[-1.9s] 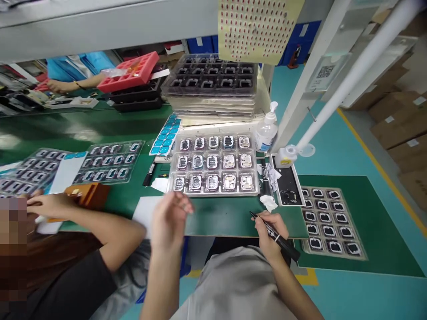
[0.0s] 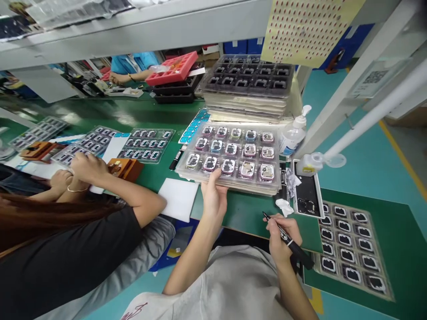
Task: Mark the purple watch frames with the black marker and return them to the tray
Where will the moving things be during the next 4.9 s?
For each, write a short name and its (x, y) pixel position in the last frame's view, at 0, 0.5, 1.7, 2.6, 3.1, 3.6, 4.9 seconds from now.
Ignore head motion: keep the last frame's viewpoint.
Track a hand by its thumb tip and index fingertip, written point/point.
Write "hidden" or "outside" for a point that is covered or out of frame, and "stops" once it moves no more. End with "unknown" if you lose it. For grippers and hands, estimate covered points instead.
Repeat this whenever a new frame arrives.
clear tray of silver watch parts: (232, 151) (187, 154) (195, 156) (216, 170) (215, 172) (214, 159) hidden
left hand: (220, 168)/(213, 161) (171, 178)/(170, 168) (179, 181)/(179, 173) (200, 191)/(201, 187) (202, 192)/(201, 198) (203, 183)/(204, 178) unknown
right hand: (270, 219)/(274, 223) (268, 219)/(270, 223) (270, 218)/(274, 221) (271, 213)/(279, 215) (271, 212)/(278, 214) (271, 216)/(278, 216) (269, 215)/(270, 216)

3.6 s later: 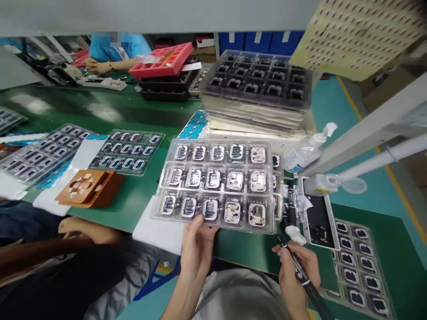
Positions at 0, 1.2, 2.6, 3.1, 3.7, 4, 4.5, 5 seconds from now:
black marker: (304, 277) (298, 278) (303, 274) (287, 268) (283, 266) (281, 263) (280, 263) (278, 267)
clear tray of silver watch parts: (215, 181) hidden (261, 67) hidden hidden hidden hidden hidden
purple watch frame: hidden (204, 195) (235, 223) (249, 231) stops
right hand: (282, 250)/(288, 248) (280, 250)/(281, 250) (278, 246)/(283, 246) (264, 242)/(268, 240) (259, 242)/(263, 241) (259, 236)/(259, 240) (257, 235)/(258, 240) (256, 236)/(256, 241)

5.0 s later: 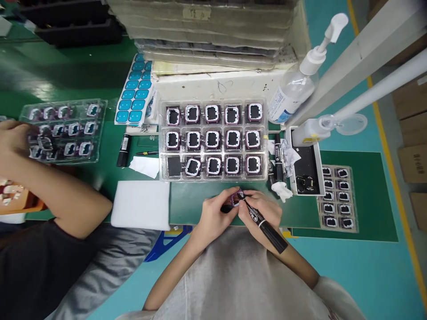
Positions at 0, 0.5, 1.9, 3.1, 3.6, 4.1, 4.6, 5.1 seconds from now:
black marker: (265, 226) (263, 228) (266, 229) (269, 226) (268, 228) (267, 228) (269, 228) (272, 236)
left hand: (237, 203)/(240, 190) (237, 204)/(239, 191) (239, 205)/(239, 191) (238, 205)/(239, 190) (239, 205)/(239, 192) (238, 204)/(239, 192) (238, 205)/(240, 191) (244, 210)/(236, 191)
right hand: (241, 201)/(241, 206) (241, 201)/(240, 207) (242, 203)/(241, 209) (243, 202)/(242, 208) (241, 204)/(241, 210) (241, 203)/(240, 208) (243, 205)/(243, 211) (246, 212)/(245, 218)

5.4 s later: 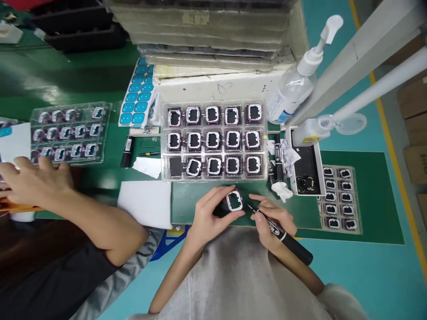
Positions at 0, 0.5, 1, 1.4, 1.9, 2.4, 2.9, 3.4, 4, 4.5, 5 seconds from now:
black marker: (281, 235) (280, 225) (278, 226) (278, 226) (276, 226) (278, 227) (269, 225) (270, 225) (271, 224) (271, 223) (270, 226)
purple watch frame: (234, 201) (176, 167) stops
purple watch frame: (193, 167) (193, 167) (194, 166) (182, 173) (228, 201) (231, 197) (238, 198) (239, 198) stops
left hand: (242, 210)/(235, 186) (179, 173)/(174, 155) (198, 170)/(198, 173) (197, 175)/(197, 183) (239, 209)/(232, 188) (235, 192)/(231, 187) (244, 205)/(238, 190) (244, 204)/(240, 192) (243, 204)/(241, 194) (245, 205)/(241, 195) (247, 205)/(241, 195)
right hand: (257, 212)/(258, 215) (256, 207)/(259, 208) (255, 206)/(257, 208) (255, 206)/(258, 210) (253, 207)/(257, 209) (255, 208)/(258, 208) (247, 204)/(247, 204) (247, 202)/(245, 203) (247, 202)/(245, 205) stops

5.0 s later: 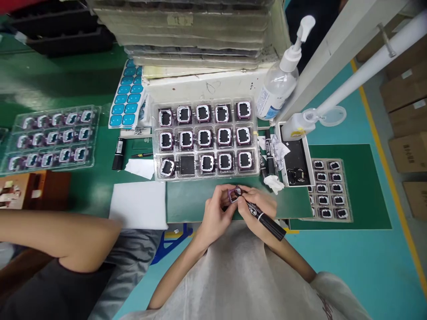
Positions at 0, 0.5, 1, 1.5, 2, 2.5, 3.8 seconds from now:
black marker: (262, 217) (261, 220) (266, 220) (271, 218) (275, 216) stops
purple watch frame: (234, 195) (234, 195) (233, 195) (234, 197) (188, 169) (187, 177) (188, 164)
left hand: (240, 199)/(235, 190) (241, 200)/(234, 189) (242, 204)/(233, 188) (242, 206)/(234, 191) (195, 177)/(188, 159) (194, 183)/(184, 171) (196, 163)/(197, 156)
right hand: (240, 198)/(238, 201) (239, 198)/(237, 201) (243, 201)/(242, 204) (249, 204)/(250, 204) (253, 201)/(256, 201) stops

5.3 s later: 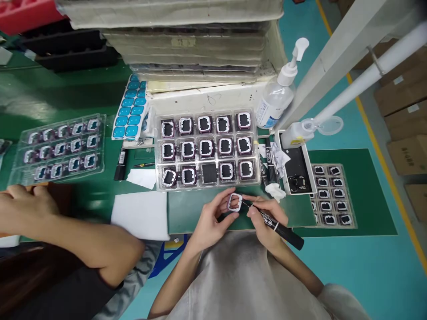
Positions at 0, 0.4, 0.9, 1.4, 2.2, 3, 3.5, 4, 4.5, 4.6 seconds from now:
black marker: (274, 224) (269, 225) (267, 224) (262, 230) (264, 229) (267, 229) (270, 236) (272, 239) (279, 234) (278, 232)
purple watch frame: (234, 202) (236, 205) (235, 205) (234, 205) (235, 203) (235, 205) (234, 205) (233, 205) (208, 176) (208, 175)
left hand: (240, 214)/(235, 192) (240, 210)/(236, 200) (238, 210)/(237, 201) (236, 210)/(236, 201) (240, 209)/(236, 201) (239, 211)/(237, 201) (244, 214)/(232, 200) (242, 212)/(232, 201) (208, 184)/(207, 166) (207, 180)/(206, 162)
right hand: (250, 208)/(252, 208) (245, 206)/(244, 209) (245, 205)/(243, 208) (241, 207)/(239, 210) (242, 208)/(241, 211) (244, 207)/(242, 209) (246, 213)/(245, 219) (247, 218)/(246, 222) (255, 214)/(257, 215) (254, 214)/(257, 214)

